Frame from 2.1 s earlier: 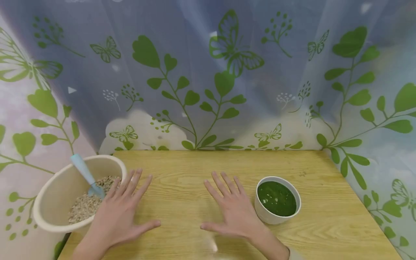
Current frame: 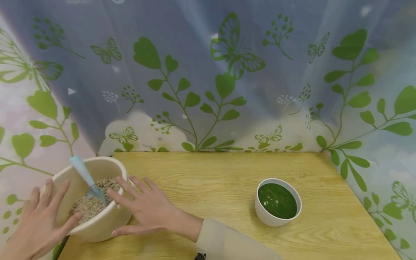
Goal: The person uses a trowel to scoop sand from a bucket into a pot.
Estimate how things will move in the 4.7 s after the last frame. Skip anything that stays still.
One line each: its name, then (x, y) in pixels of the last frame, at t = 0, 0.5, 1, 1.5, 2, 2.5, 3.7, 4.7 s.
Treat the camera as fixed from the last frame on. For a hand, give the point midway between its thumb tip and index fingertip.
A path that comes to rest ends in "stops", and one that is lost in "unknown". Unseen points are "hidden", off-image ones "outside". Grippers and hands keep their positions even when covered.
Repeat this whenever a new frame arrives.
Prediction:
cream plastic bucket: (88, 200) (88, 199) (94, 199) (102, 197) (115, 193) (127, 190) (149, 183) (169, 178)
left hand: (82, 191) (83, 190) (90, 189) (99, 188) (112, 184) (126, 181) (148, 176) (169, 169)
right hand: (117, 208) (119, 207) (124, 205) (132, 203) (142, 200) (152, 196) (172, 191) (191, 180)

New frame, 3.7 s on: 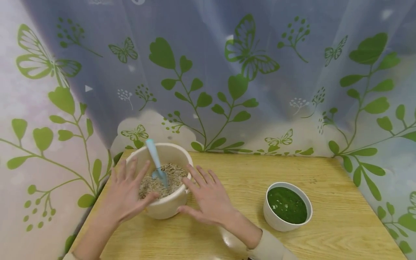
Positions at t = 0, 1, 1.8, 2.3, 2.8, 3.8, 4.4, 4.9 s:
cream plastic bucket: (160, 181) (179, 176) (190, 172) (198, 171) (204, 170) (214, 166) stops
left hand: (158, 174) (179, 167) (191, 164) (196, 163) (203, 161) (214, 156) (218, 157) (219, 154)
right hand: (182, 189) (200, 179) (211, 177) (216, 178) (223, 176) (231, 171) stops

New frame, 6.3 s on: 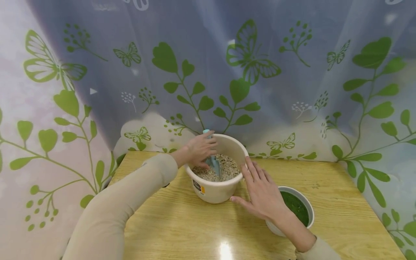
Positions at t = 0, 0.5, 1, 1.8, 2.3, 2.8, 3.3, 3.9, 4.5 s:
light blue trowel: (213, 157) (212, 158) (210, 158) (205, 154) (206, 153) (206, 154) (210, 154) (214, 158) (215, 161)
left hand: (212, 159) (212, 154) (210, 153) (206, 147) (207, 146) (208, 147) (209, 148) (212, 152) (213, 155)

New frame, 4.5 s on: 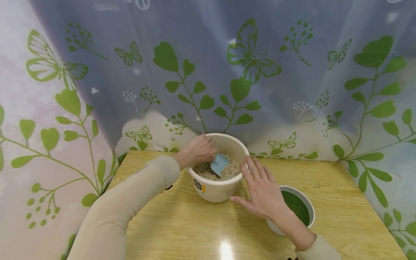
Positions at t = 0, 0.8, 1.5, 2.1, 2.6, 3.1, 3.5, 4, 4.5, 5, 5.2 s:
light blue trowel: (215, 160) (219, 165) (218, 161) (213, 157) (212, 156) (213, 158) (216, 159) (220, 159) (228, 162) (240, 170) (244, 173)
left hand: (213, 155) (217, 160) (215, 154) (207, 151) (204, 151) (204, 153) (208, 154) (211, 155) (219, 157) (230, 164) (234, 167)
right hand: (235, 177) (235, 178) (235, 178) (234, 178) (235, 177) (242, 178) (251, 182) (262, 187) (270, 192) (282, 199) (284, 200)

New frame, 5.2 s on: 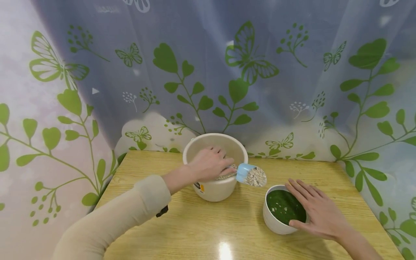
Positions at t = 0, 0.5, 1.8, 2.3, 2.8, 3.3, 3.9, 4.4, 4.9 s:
light blue trowel: (242, 172) (250, 179) (270, 197) (272, 195) (280, 195) (278, 190) (274, 187) (269, 185) (262, 182)
left hand: (232, 166) (238, 172) (259, 186) (261, 185) (270, 186) (267, 182) (264, 179) (259, 177) (254, 174)

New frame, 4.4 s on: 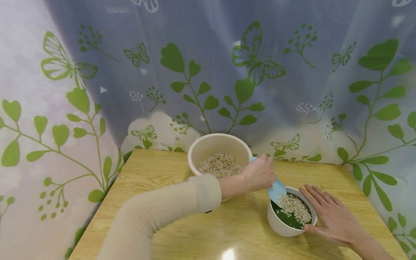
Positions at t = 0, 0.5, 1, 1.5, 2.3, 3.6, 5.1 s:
light blue trowel: (274, 186) (267, 184) (264, 183) (258, 179) (238, 170) (213, 157) (207, 155)
left hand: (264, 178) (258, 175) (257, 174) (248, 170) (230, 162) (207, 148) (207, 149)
right hand: (294, 203) (294, 202) (295, 202) (295, 201) (274, 188) (245, 165) unknown

